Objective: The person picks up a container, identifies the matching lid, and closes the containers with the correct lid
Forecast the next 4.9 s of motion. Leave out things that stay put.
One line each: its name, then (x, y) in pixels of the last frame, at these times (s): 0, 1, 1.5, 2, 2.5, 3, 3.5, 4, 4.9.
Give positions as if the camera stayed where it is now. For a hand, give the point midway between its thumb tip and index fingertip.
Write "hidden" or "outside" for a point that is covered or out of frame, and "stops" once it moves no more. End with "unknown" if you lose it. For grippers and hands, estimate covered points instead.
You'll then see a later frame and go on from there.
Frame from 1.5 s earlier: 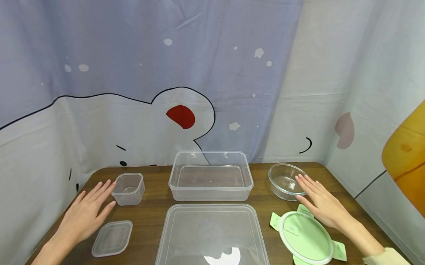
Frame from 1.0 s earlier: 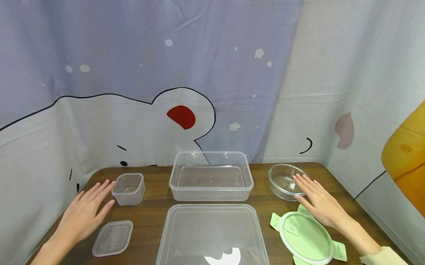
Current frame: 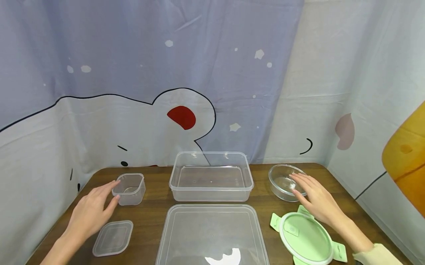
left hand: (122, 187) (113, 188) (109, 186) (112, 184) stops
right hand: (289, 182) (250, 177) (230, 172) (211, 169) (193, 165) (174, 165) (160, 168) (147, 177) (128, 204)

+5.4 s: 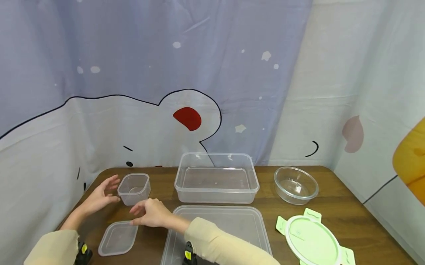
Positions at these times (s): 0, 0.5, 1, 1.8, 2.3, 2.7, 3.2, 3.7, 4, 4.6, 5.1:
small clear square plastic lid: (119, 238) (119, 238) (118, 238) (120, 240) (125, 237) (125, 239) (130, 238) (137, 234) (138, 228) (145, 219) (149, 203)
left hand: (122, 186) (127, 186) (132, 185) (132, 187) (130, 190) (130, 190) (132, 191) stops
right hand: (132, 216) (132, 225) (129, 224) (130, 227) (135, 226) (135, 227) (141, 221) (146, 216) (148, 210) (152, 202) (157, 191)

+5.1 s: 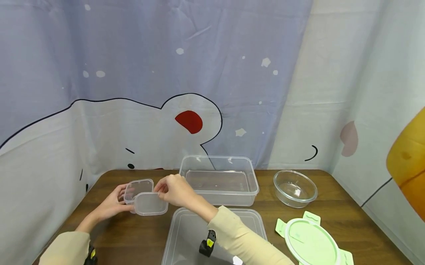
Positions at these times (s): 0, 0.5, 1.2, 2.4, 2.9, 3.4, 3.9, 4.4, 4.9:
small clear square plastic container: (138, 194) (141, 197) (144, 198) (145, 200) stops
small clear square plastic lid: (151, 204) (150, 189) (146, 182) (143, 187) (144, 190) (144, 193) stops
right hand: (159, 192) (162, 183) (156, 180) (151, 188) (148, 194) (147, 198) (147, 199) (145, 195) (143, 186)

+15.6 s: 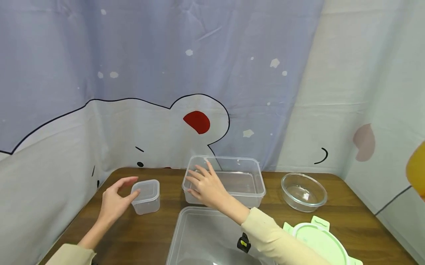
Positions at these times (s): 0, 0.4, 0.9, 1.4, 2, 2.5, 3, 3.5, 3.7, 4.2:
left hand: (140, 183) (166, 177) (182, 172) (185, 169) (186, 176) (186, 178) (186, 181) (185, 183) (184, 184) (178, 194)
right hand: (188, 182) (202, 178) (234, 170) (257, 167) (261, 173) (261, 174) (262, 176) (262, 177) (262, 178) (266, 187)

